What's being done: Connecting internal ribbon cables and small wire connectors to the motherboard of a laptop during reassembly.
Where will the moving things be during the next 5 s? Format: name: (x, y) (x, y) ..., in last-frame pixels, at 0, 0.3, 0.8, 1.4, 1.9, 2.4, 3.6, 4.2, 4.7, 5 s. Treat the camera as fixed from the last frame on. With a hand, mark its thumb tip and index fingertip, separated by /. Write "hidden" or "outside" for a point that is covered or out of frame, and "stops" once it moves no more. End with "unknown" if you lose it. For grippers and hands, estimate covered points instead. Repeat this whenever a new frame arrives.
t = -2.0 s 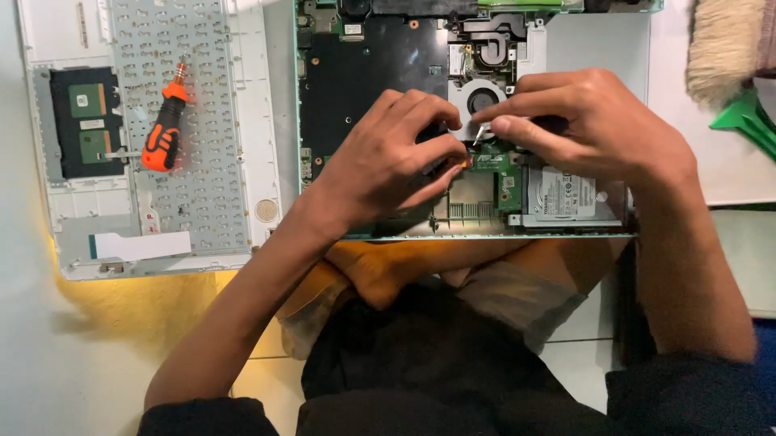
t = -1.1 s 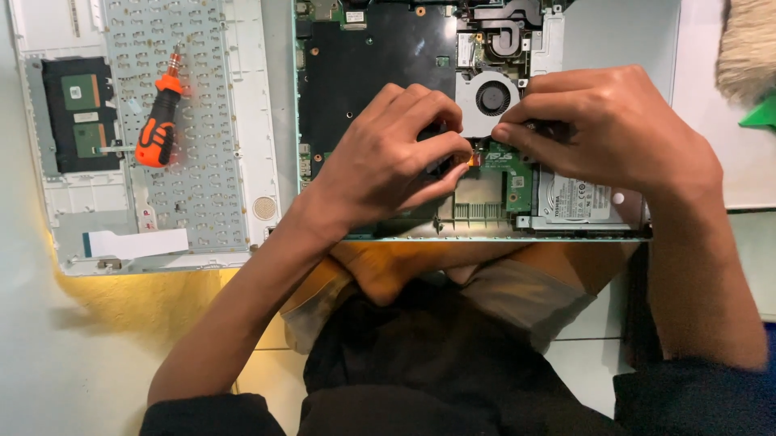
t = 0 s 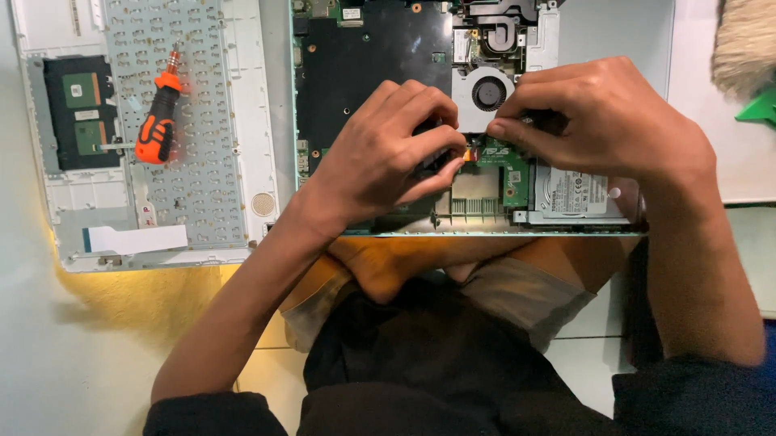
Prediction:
black curved tweezers: (531, 119) (528, 117) (525, 117) (524, 124) (523, 124) (524, 125) (535, 142) (530, 145) stops
right hand: (495, 130)/(510, 126) (494, 124)/(502, 119) (497, 124)/(505, 118) (493, 135)/(500, 121) (492, 132)/(504, 122) (493, 134)/(505, 122) (523, 136)/(522, 132) (517, 141)/(521, 137) stops

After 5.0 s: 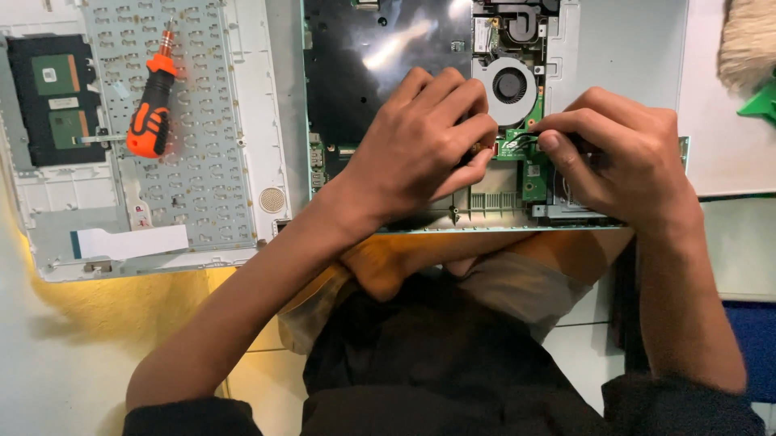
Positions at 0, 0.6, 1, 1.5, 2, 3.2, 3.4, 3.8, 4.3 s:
black curved tweezers: (552, 137) (550, 142) (551, 142) (552, 144) (551, 145) (542, 176) (541, 179) (537, 179) (544, 179)
left hand: (487, 143)/(476, 133) (493, 147)/(480, 136) (502, 165)/(481, 143) (475, 175)/(491, 140) (466, 179)/(482, 144) (461, 181)/(481, 150) (460, 181)/(481, 150) (461, 181)/(481, 150) (459, 187)/(499, 133)
right hand: (541, 131)/(539, 128) (529, 148)/(535, 130) (526, 149)/(535, 132) (525, 149)/(539, 133) (526, 152)/(540, 132) (522, 180)/(503, 148) (521, 179)/(502, 147) (520, 175)/(506, 149) (522, 192)/(500, 141)

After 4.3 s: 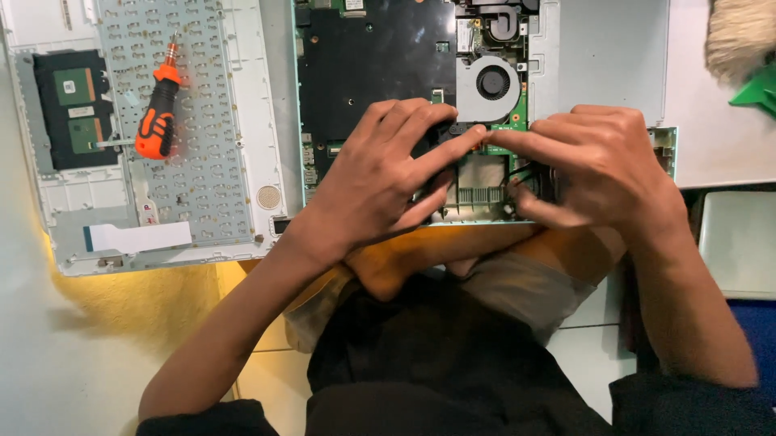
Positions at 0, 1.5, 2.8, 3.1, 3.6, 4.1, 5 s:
black curved tweezers: (531, 172) (549, 138) (543, 122) (512, 128) (523, 135) (521, 135) (539, 138)
left hand: (447, 181)/(481, 126) (436, 152)/(433, 129) (476, 158)/(469, 118) (473, 157)/(467, 111) (475, 161)/(465, 108) (474, 160)/(466, 111) (483, 163)/(467, 130)
right hand: (511, 186)/(486, 136) (534, 135)/(517, 105) (558, 131)/(545, 107) (531, 152)/(527, 130) (539, 138)/(525, 132) (532, 138)/(518, 128) (548, 139)/(531, 126)

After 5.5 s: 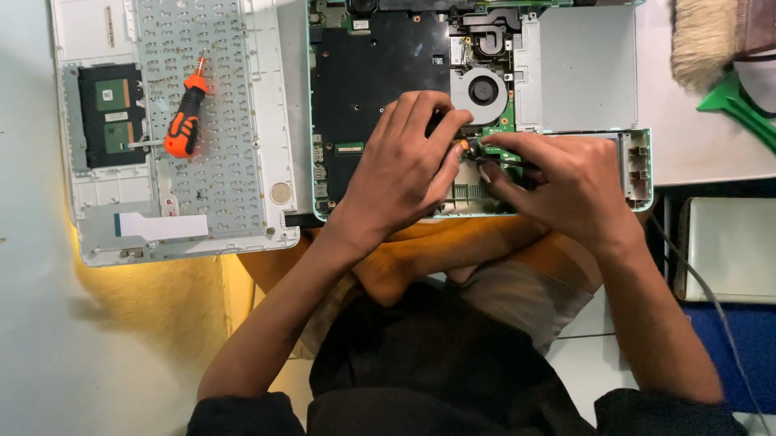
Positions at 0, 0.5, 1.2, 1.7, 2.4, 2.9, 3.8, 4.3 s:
black curved tweezers: (509, 161) (528, 146) (501, 127) (502, 128) (556, 96) (541, 109) (537, 104) (531, 103)
left hand: (459, 145)/(463, 118) (445, 148)/(459, 123) (467, 153)/(456, 108) (470, 153)/(457, 107) (463, 143)/(461, 142) (471, 155)/(467, 134) (462, 149)/(461, 138) (465, 166)/(469, 118)
right hand: (484, 167)/(486, 144) (502, 151)/(492, 141) (483, 140)/(483, 128) (480, 134)/(482, 120) (520, 96)/(535, 92) (514, 103)/(523, 100) (515, 110)/(520, 87) (523, 105)/(525, 92)

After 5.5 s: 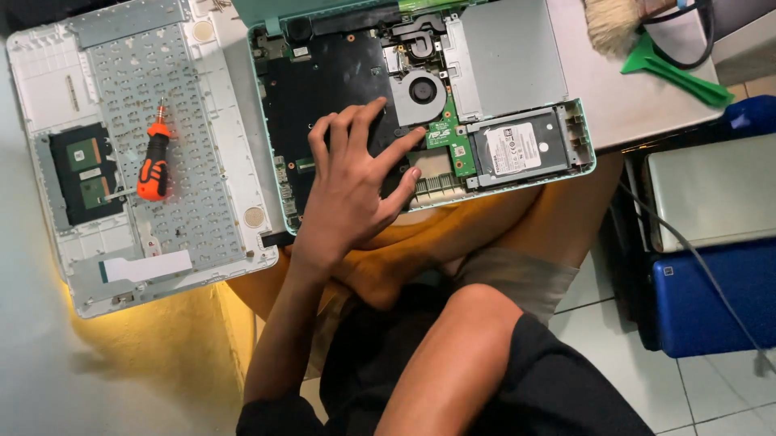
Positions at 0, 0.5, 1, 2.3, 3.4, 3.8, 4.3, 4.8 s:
black curved tweezers: hidden hidden hidden outside (436, 44) (435, 51) stops
left hand: (415, 169)/(418, 132) (412, 170)/(415, 134) (416, 170)/(414, 136) (384, 72)/(376, 41) (345, 36)/(350, 33) (345, 35)/(348, 31) (346, 35)/(348, 31) (359, 46)/(360, 39)

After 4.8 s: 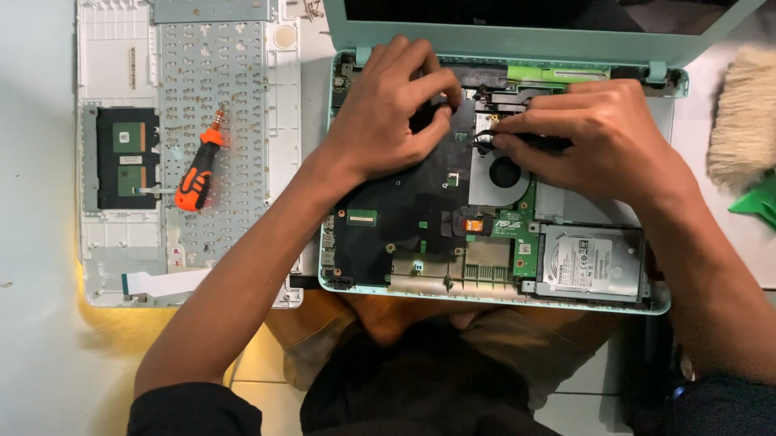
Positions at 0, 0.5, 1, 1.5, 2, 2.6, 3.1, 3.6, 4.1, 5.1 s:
left hand: (445, 107)/(450, 102) (451, 124)/(461, 123) (450, 130)/(450, 135) (450, 132)/(445, 138) (445, 132)/(454, 138) (443, 134)/(453, 136) (445, 140)/(452, 136) (440, 138)/(450, 139) (440, 136)/(453, 140) (437, 127)/(455, 132)

